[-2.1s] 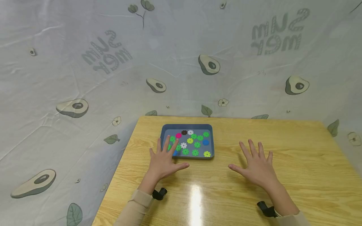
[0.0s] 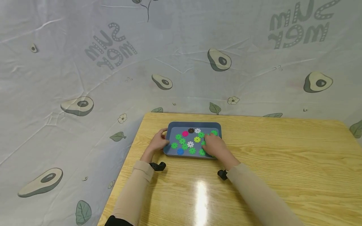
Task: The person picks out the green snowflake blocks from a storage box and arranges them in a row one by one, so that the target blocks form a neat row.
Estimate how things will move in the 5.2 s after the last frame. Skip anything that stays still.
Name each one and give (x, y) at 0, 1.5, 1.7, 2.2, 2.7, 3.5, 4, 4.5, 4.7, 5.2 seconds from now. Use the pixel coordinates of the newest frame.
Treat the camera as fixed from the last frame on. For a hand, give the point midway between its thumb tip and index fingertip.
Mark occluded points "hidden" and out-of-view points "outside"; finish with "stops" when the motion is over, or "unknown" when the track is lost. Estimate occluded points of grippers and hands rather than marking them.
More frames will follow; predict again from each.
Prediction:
blue-gray plastic tray: (193, 140) (195, 155) (196, 156) (196, 164) stops
green snowflake block: (204, 143) (234, 137) (236, 138) (235, 147) (234, 149) stops
green snowflake block: (202, 152) (202, 152) (202, 152) (202, 152) (202, 152) (202, 152) (202, 152) (202, 152) (202, 152) (206, 186)
left hand: (172, 135) (171, 148) (171, 151) (171, 156) stops
right hand: (208, 143) (237, 136) (238, 137) (237, 145) (237, 148) (234, 147) (218, 152) (206, 170) (205, 175) (206, 181)

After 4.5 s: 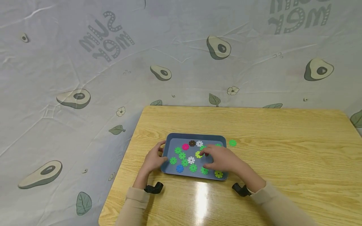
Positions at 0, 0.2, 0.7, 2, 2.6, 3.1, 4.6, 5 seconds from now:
green snowflake block: (204, 171) (204, 171) (204, 171) (216, 145) (232, 136) (240, 137) (241, 143) (241, 143)
right hand: (206, 161) (205, 167) (206, 172) (218, 145) (234, 135) (242, 137) (236, 140) (225, 143)

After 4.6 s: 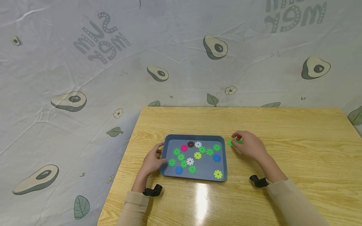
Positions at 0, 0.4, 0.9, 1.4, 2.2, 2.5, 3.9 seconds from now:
right hand: (235, 140) (224, 143) (207, 156) (198, 164) (194, 169) (195, 170) (199, 163)

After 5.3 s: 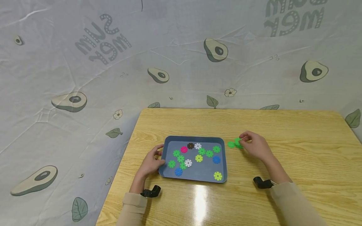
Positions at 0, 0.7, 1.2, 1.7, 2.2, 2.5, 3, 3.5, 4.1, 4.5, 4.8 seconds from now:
green snowflake block: (238, 141) (248, 143) stops
right hand: (242, 139) (252, 141) (252, 143) (251, 143) (244, 140) (236, 140) (221, 144) (208, 148) (205, 150) stops

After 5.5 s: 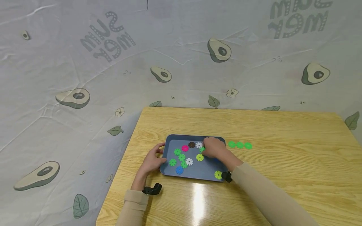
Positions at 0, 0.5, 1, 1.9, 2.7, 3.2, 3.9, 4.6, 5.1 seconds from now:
green snowflake block: (203, 149) (201, 150) (209, 142) (250, 139) (255, 145) stops
right hand: (207, 152) (207, 148) (215, 141) (255, 138) (260, 145) (255, 141) (225, 139) (198, 144) (183, 153)

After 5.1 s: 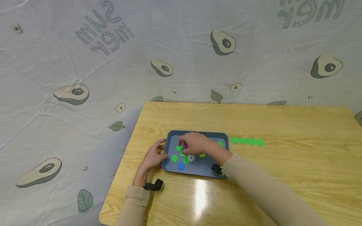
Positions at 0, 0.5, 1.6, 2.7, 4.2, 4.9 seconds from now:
green snowflake block: (174, 158) (174, 158) (175, 158) (186, 149) (245, 131) (270, 142)
right hand: (184, 150) (177, 156) (180, 157) (190, 146) (251, 129) (275, 140)

